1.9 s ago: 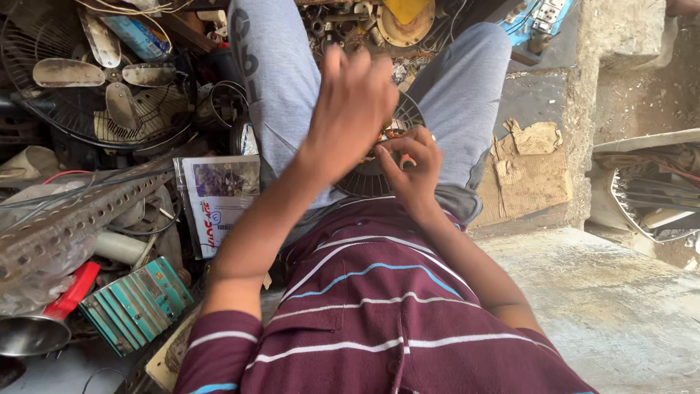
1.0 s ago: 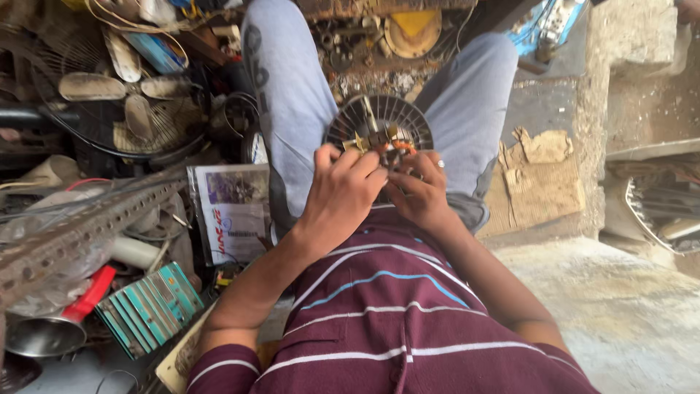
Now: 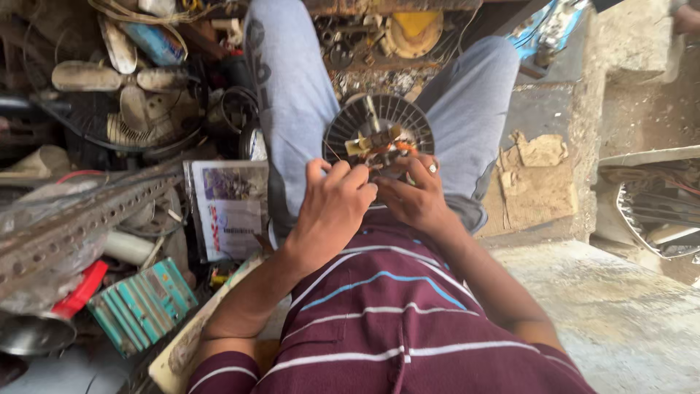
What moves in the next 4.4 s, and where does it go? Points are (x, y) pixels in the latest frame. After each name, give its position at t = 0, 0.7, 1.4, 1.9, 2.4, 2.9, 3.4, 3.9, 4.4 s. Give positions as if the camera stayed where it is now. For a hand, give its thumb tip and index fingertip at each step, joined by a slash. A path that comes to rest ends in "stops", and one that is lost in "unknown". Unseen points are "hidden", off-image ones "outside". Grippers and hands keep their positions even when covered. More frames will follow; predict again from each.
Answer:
thin copper winding wire: (341, 159) (381, 114) (351, 163) (384, 112) (369, 160) (392, 122) (373, 158) (401, 143) (398, 125)
left hand: (376, 194)/(375, 191) (386, 92)/(372, 81) (371, 205)/(367, 208) (388, 82)/(376, 76) (374, 190)/(369, 195) (389, 77)/(387, 87) (370, 180)/(366, 185) (398, 116)/(391, 121) (404, 110)/(397, 102)
right hand: (385, 191)/(383, 180) (387, 158)/(394, 161) (394, 163)/(392, 163) (400, 152)/(404, 145) (403, 134)/(397, 132) (395, 160)/(400, 153) (404, 112)/(390, 125) (390, 168)/(396, 163) (386, 148)/(407, 148)

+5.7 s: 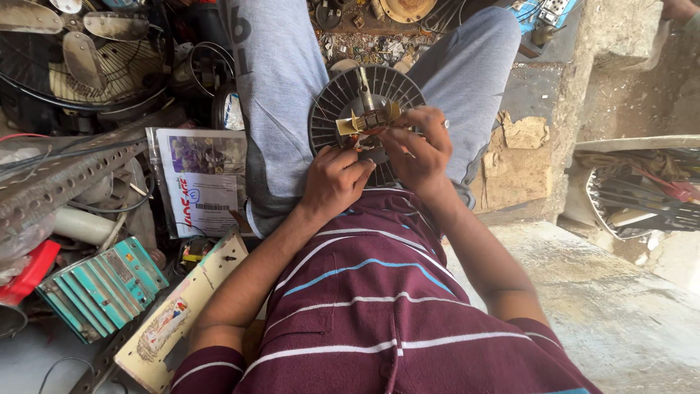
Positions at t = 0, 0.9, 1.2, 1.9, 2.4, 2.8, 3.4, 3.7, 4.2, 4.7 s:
thin copper winding wire: (352, 144) (358, 149) (374, 159) (361, 135) (393, 130) (354, 108) (392, 142) (369, 90) (344, 158) (370, 92)
left hand: (371, 169)/(368, 168) (371, 175)/(363, 176) (367, 171)/(363, 172) (351, 133)/(340, 143) (389, 107)/(382, 116) (342, 69)/(329, 68) (378, 146)/(376, 150) (372, 49)/(362, 46) (379, 203)/(375, 196) (372, 46)/(359, 43)
right hand: (381, 135)/(387, 131) (376, 162)/(376, 141) (378, 166)/(384, 160) (398, 89)/(372, 108) (381, 150)/(390, 145) (407, 94)/(379, 112) (379, 164)/(386, 154) (412, 122)/(406, 114) (384, 167)/(383, 146) (400, 122)/(404, 108)

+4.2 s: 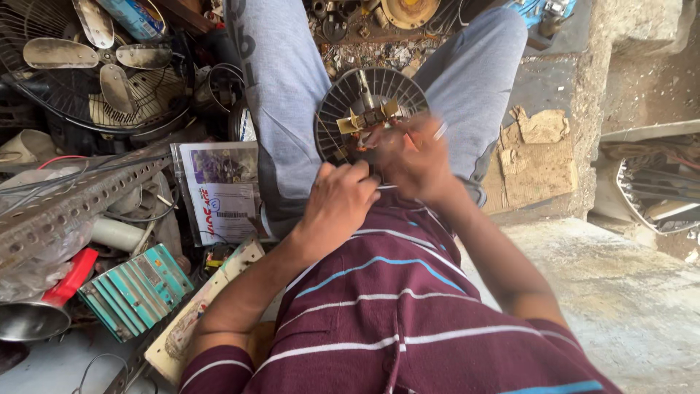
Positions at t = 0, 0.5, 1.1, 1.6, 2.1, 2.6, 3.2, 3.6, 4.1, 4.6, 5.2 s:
thin copper winding wire: (343, 153) (367, 89) (368, 159) (357, 85) (336, 135) (393, 124) (368, 98) (351, 120) (332, 128) (348, 146) (375, 92)
left hand: (380, 194)/(376, 188) (366, 44)/(353, 43) (373, 176)/(370, 177) (338, 42)/(334, 49) (372, 182)/(368, 190) (391, 118)/(380, 120) (378, 75)/(358, 72) (342, 119)/(324, 123) (371, 168)/(370, 166) (372, 181)/(371, 176) (377, 61)/(367, 57)
right hand: (382, 158)/(380, 138) (393, 113)/(397, 100) (381, 176)/(383, 165) (402, 82)/(382, 100) (377, 170)/(373, 162) (381, 147)/(387, 141) (385, 139)/(387, 137) (400, 85)/(378, 96) (385, 130)/(383, 120) (382, 129)/(389, 136) (385, 132)/(392, 132)

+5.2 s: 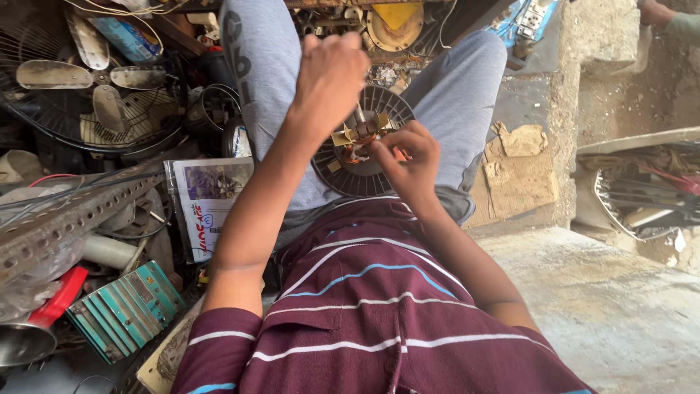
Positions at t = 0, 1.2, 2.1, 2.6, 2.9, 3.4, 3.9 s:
thin copper winding wire: (366, 107) (359, 112) (369, 108) (358, 162) (367, 170) (379, 117) (355, 151)
left hand: (368, 79)/(359, 76) (361, 93)/(350, 91) (381, 58)/(369, 58) (365, 189)/(359, 188) (366, 173)/(366, 172) (384, 81)/(371, 87) (366, 164)/(354, 166)
right hand: (377, 144)/(384, 144) (392, 122)/(382, 116) (375, 148)/(383, 143) (394, 107)/(381, 106) (371, 179)/(375, 164) (378, 153)/(385, 144) (388, 97)/(373, 114)

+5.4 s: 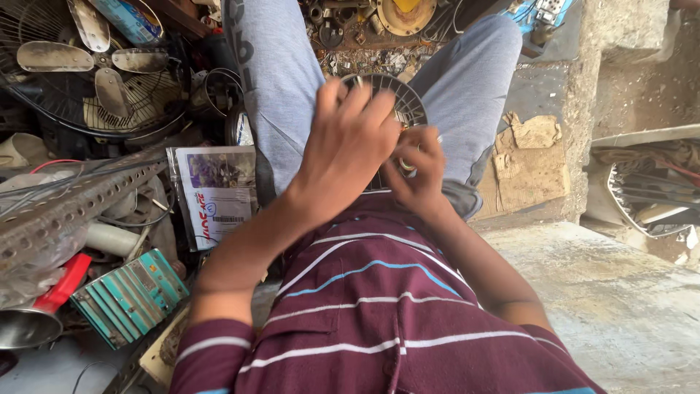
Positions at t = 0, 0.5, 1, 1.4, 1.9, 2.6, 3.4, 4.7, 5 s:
thin copper winding wire: (397, 134) (386, 113) (371, 94) (364, 146) (358, 145) (368, 146) (366, 148) (344, 150) (380, 155)
left hand: (383, 135)/(382, 134) (399, 88)/(385, 85) (376, 80)/(358, 71) (366, 176)/(359, 168) (370, 179)/(368, 177) (387, 184)/(384, 180) (384, 175)/(374, 180) (372, 208)/(362, 213) (379, 171)/(368, 168)
right hand: (380, 157)/(386, 148) (377, 139)/(389, 135) (402, 114)/(399, 94) (393, 85)/(380, 104) (374, 136)/(376, 123) (393, 142)/(393, 120) outside (389, 180)/(368, 160) (385, 165)/(389, 159)

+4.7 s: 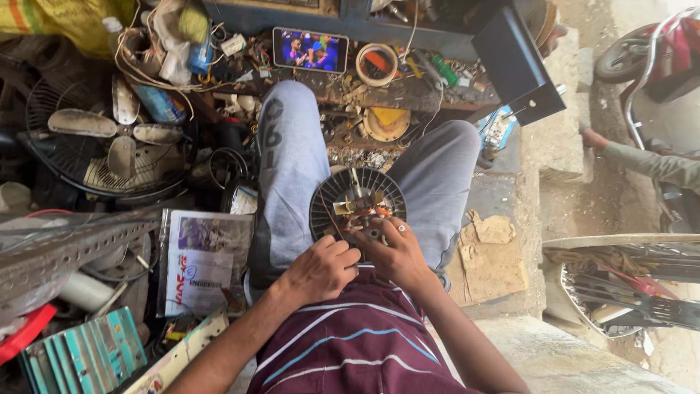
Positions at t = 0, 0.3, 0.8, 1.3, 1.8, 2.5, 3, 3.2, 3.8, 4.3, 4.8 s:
thin copper winding wire: (332, 221) (362, 228) (356, 189) (355, 216) (376, 192) (355, 232) (355, 182) (348, 198) (377, 205) (382, 190) (358, 183)
left hand: (352, 274)/(343, 277) (361, 239)/(353, 236) (356, 176)/(349, 172) (357, 232)/(353, 225) (381, 164)/(372, 171) (353, 249)/(350, 250) (353, 159)/(343, 159) (339, 186)/(326, 188) (384, 179)/(377, 180) (384, 188)/(377, 180) (354, 164)/(345, 163)
right hand: (368, 249)/(352, 230) (365, 237)/(369, 233) (389, 201)/(386, 196) (383, 183)/(374, 180) (367, 222)/(372, 223) (364, 233)/(364, 228) (386, 199)/(381, 198) (381, 167)/(365, 193) (367, 235)/(371, 231) (370, 208)/(390, 192) (388, 178)/(374, 189)

